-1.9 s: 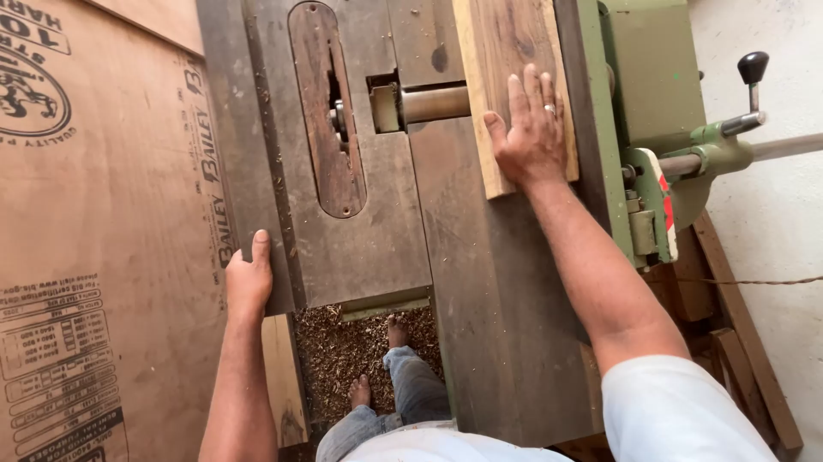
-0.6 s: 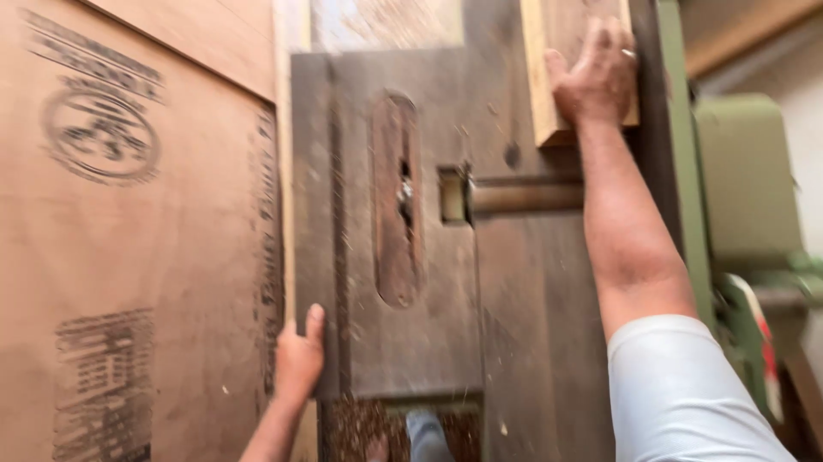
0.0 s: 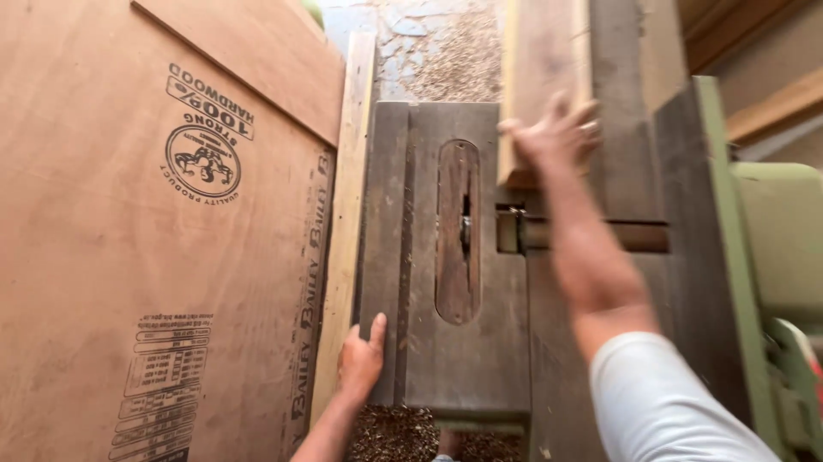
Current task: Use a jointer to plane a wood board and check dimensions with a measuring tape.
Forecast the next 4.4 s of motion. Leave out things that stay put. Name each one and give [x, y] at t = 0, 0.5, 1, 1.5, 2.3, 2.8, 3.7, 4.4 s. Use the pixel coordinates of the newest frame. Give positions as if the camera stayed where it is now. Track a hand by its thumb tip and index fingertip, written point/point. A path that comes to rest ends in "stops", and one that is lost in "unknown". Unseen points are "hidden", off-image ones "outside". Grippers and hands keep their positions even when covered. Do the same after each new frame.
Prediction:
long wooden board: [545, 58] [465, 411] outside outside outside stops
left hand: [381, 318]/[373, 332] [392, 306]/[366, 293] outside outside outside outside outside outside
right hand: [503, 124]/[569, 89] [417, 359]/[488, 324] outside outside outside outside outside outside

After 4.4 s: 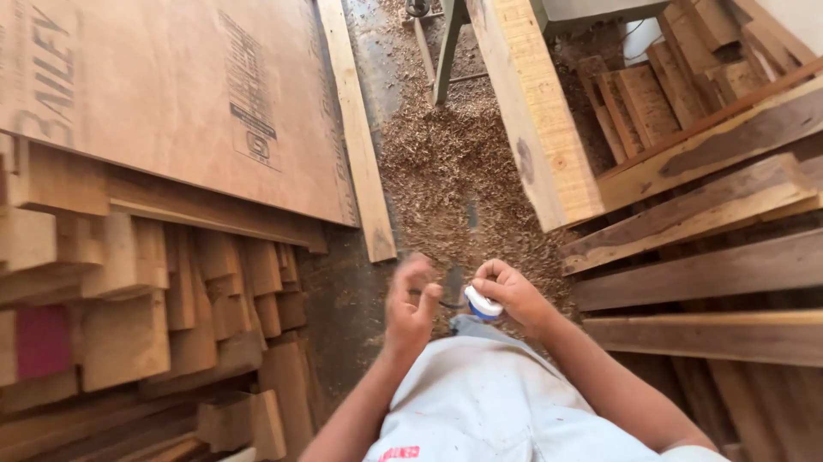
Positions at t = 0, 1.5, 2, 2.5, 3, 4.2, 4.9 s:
long wooden board: [530, 96] [530, 96] outside outside outside outside outside
measuring tape with green blade: [482, 303] [475, 134] [386, 49] outside outside outside outside
left hand: [427, 278]/[440, 275] [415, 149]/[412, 151] [331, 67]/[329, 70] outside outside outside outside
right hand: [476, 282]/[474, 280] [572, 107]/[577, 104] [522, 112]/[538, 68] outside outside outside outside

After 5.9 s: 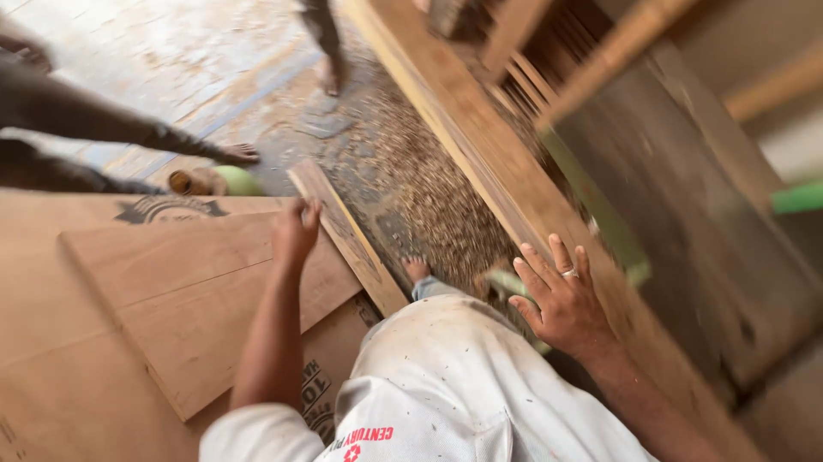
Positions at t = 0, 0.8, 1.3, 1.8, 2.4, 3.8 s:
long wooden board: [540, 218] [612, 390] [612, 390] [612, 390] outside outside
measuring tape with green blade: [338, 247] [337, 394] hidden hidden hidden hidden
left hand: [320, 205]/[310, 203] [354, 371]/[352, 377] unknown
right hand: [511, 303]/[518, 263] [665, 362]/[683, 342] [713, 287]/[764, 263] outside outside outside

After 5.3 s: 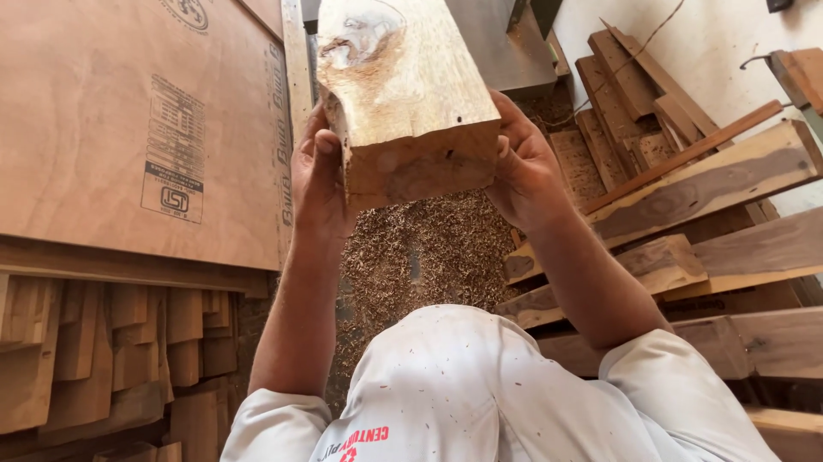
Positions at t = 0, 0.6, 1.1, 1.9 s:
long wooden board: [401, 83] [443, 80] [347, 124] [421, 142]
left hand: [319, 139]/[343, 82] [383, 138]/[392, 87] [322, 222]/[329, 206] [428, 265]/[416, 260]
right hand: [497, 141]/[466, 91] [534, 146]/[513, 122] [369, 270]/[385, 211] [456, 295]/[468, 268]

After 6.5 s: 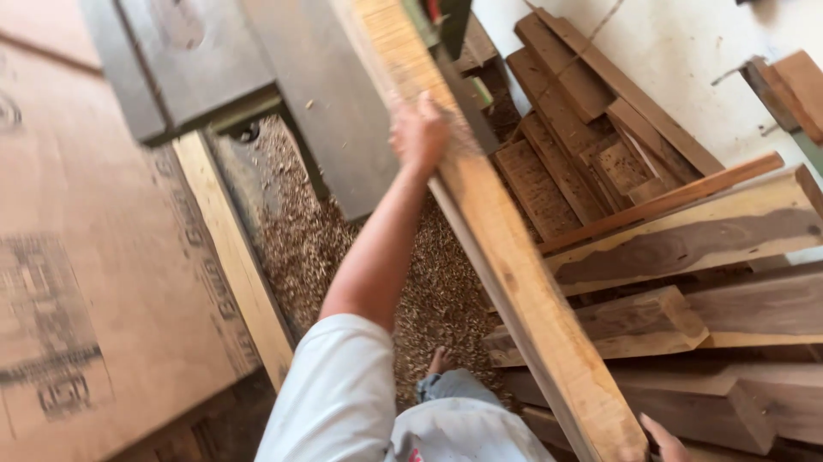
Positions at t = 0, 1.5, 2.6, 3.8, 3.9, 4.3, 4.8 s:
long wooden board: [469, 199] [409, 49] [370, 40] outside outside outside outside
left hand: [425, 95]/[382, 92] outside [166, 93]/[168, 94] [162, 101]/[141, 116] [163, 101]/[141, 117] [148, 98]/[131, 122] [148, 100]/[126, 120]
right hand: [639, 424]/[636, 414] [477, 213]/[485, 156] [422, 143]/[433, 87] [353, 13]/outside outside outside [185, 16]/outside

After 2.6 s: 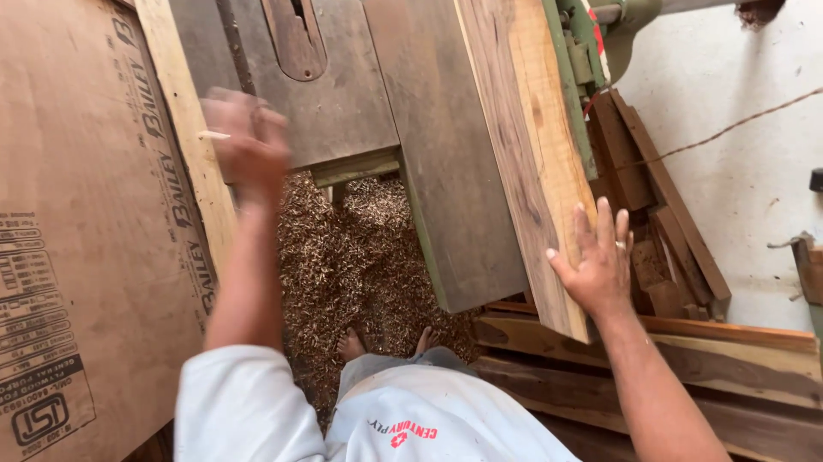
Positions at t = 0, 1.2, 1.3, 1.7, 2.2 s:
long wooden board: [525, 122] [512, 33] [509, 16] outside outside
left hand: [267, 114]/[268, 114] [248, 109]/[210, 113] [248, 111]/[209, 116] [234, 106]/[196, 120] [233, 108]/[189, 116]
right hand: [551, 255]/[583, 203] [515, 85]/[548, 20] [510, 62]/outside outside [323, 34]/outside

